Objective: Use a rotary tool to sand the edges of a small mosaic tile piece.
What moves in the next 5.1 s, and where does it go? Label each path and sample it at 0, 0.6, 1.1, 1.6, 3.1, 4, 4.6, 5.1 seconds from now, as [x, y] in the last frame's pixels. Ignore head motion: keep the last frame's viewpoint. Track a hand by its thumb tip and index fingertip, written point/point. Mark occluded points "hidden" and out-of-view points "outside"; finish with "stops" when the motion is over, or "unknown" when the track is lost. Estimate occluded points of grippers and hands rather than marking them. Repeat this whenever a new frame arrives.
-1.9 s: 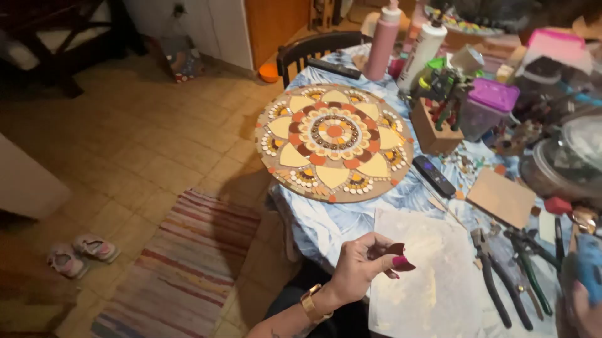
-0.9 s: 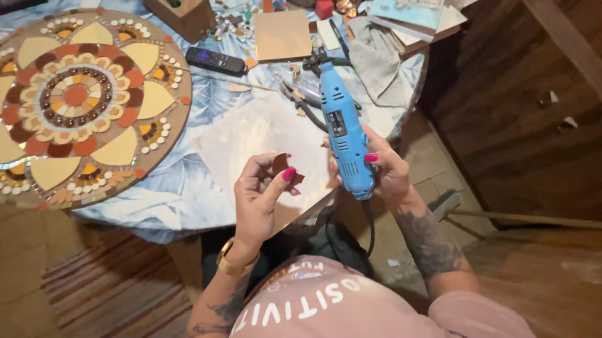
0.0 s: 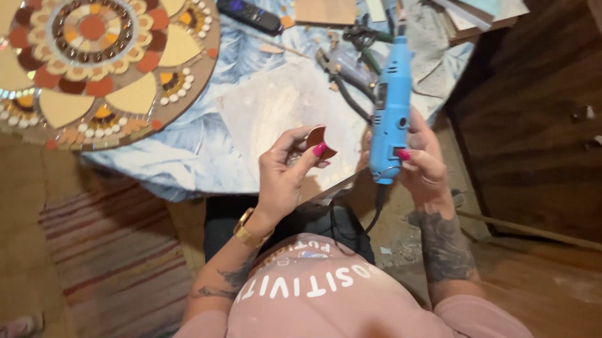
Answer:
small reddish-brown curved tile: [319, 145] [341, 146] [368, 151] [369, 157] [405, 201] [406, 207] stops
blue rotary tool: [392, 111] [417, 121] [445, 139] [454, 147] [428, 205] stops
left hand: [323, 148]/[318, 131] [340, 151]/[335, 127] [367, 156]/[364, 136] [382, 168]/[374, 137] [401, 192]/[401, 186] [401, 196]/[402, 192] stops
right hand: [402, 150]/[393, 98] [424, 163]/[419, 110] [451, 174]/[444, 129] [456, 187]/[452, 141] [406, 200]/[428, 185] [408, 199]/[426, 186] [411, 200]/[425, 188] [412, 201]/[425, 189]

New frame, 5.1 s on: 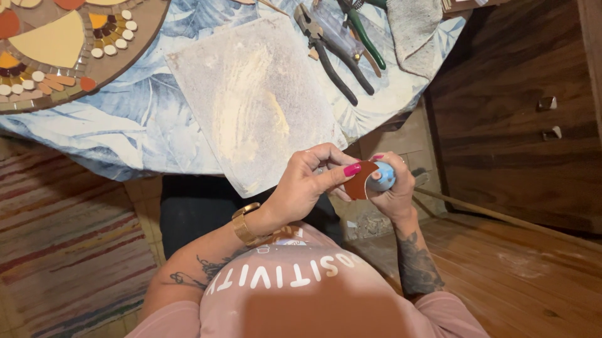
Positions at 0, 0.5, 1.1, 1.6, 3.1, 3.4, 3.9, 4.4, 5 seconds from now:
blue rotary tool: [382, 177] [381, 178] [380, 181] [378, 185] [376, 187] [376, 188] stops
right hand: [365, 171]/[377, 157] [363, 173]/[376, 157] [361, 177]/[372, 161] [353, 187]/[373, 165] [348, 191]/[368, 172] stops

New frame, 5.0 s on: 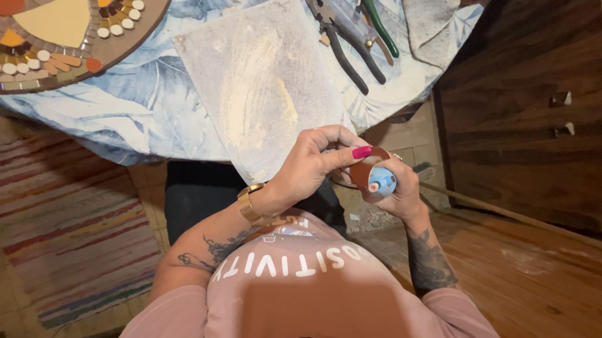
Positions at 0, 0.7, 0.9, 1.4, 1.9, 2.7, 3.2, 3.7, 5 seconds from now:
right hand: [356, 181]/[373, 164] [355, 178]/[373, 158] [355, 179]/[371, 161] [357, 179]/[375, 157] [356, 178]/[374, 156] [355, 177]/[378, 151] [355, 177]/[376, 151] [359, 173]/[381, 150] [357, 177]/[375, 157]

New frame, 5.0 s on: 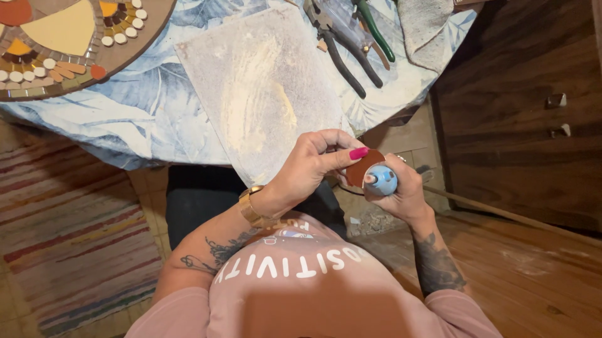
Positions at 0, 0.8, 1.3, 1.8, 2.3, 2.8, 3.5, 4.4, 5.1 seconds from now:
blue rotary tool: [381, 180] [380, 184] [383, 178] [386, 173] [392, 170] stops
left hand: [359, 151]/[361, 151] [359, 149]/[362, 149] [359, 151]/[361, 151] [359, 148]/[361, 148] [357, 144]/[360, 145] [356, 144]/[358, 144] stops
right hand: [358, 183]/[375, 163] [359, 186]/[373, 166] [360, 180]/[379, 159] [365, 173]/[382, 156] [373, 172]/[388, 151] stops

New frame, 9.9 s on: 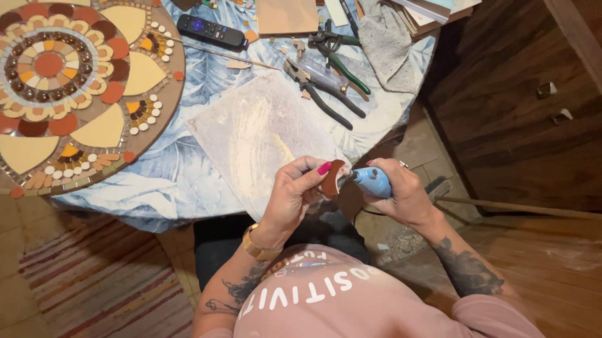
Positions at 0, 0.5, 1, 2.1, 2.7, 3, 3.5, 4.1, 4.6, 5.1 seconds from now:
small reddish-brown curved tile: [330, 178] [337, 186] [335, 177] [343, 193] [342, 194] [342, 194] [342, 196] stops
blue rotary tool: [373, 181] [373, 178] [385, 176] [380, 186] stops
left hand: [324, 163]/[328, 168] [330, 168]/[333, 173] [328, 166]/[331, 163] [337, 184]/[339, 176] [336, 184]/[339, 177] [336, 187]/[337, 179] stops
right hand: [364, 189]/[370, 166] [363, 186]/[372, 160] [371, 186]/[382, 158] [368, 194]/[374, 170] stops

